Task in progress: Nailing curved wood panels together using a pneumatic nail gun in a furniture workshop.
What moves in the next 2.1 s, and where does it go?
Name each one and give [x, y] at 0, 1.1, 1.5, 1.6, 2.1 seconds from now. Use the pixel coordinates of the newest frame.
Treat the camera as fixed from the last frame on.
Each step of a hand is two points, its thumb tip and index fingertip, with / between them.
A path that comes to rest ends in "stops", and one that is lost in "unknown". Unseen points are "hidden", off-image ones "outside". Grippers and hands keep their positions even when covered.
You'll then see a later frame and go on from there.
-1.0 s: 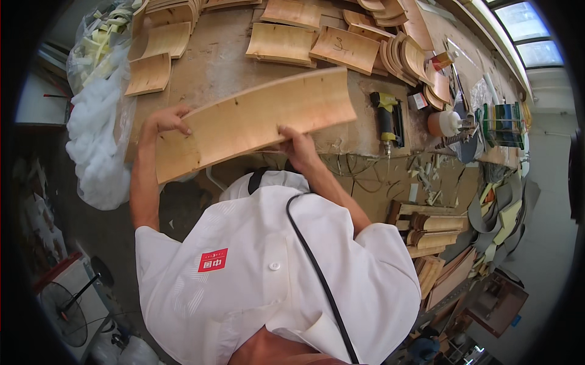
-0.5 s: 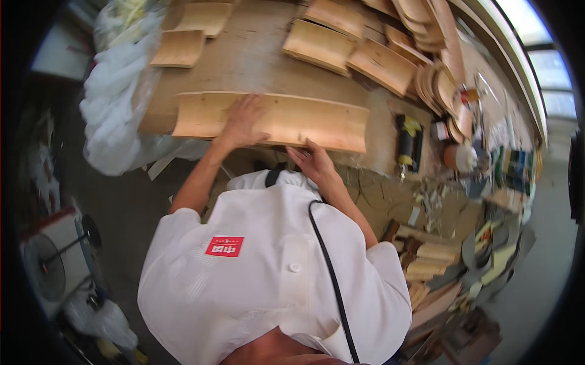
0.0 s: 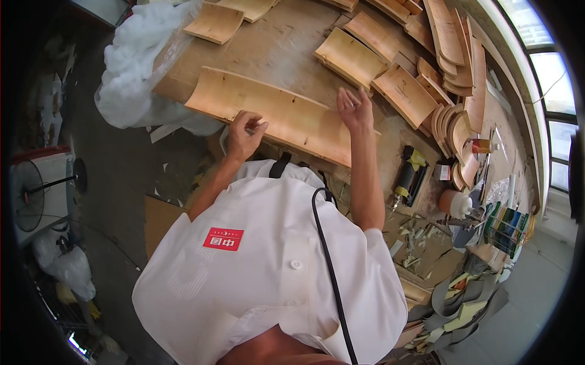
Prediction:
long curved wood panel: [274, 114] [262, 102] [253, 97] [253, 98] [256, 102]
short curved wood panel: [351, 57] [392, 133] [374, 149] [374, 149] [357, 148]
left hand: [266, 125]/[260, 120] [220, 100]/[222, 100] [208, 95]/[210, 96] [208, 94]/[210, 96] [280, 106]/[270, 93]
right hand: [363, 88]/[346, 90] [409, 158]/[402, 158] [379, 169]/[374, 167] [376, 164]/[372, 163] [354, 161]/[349, 161]

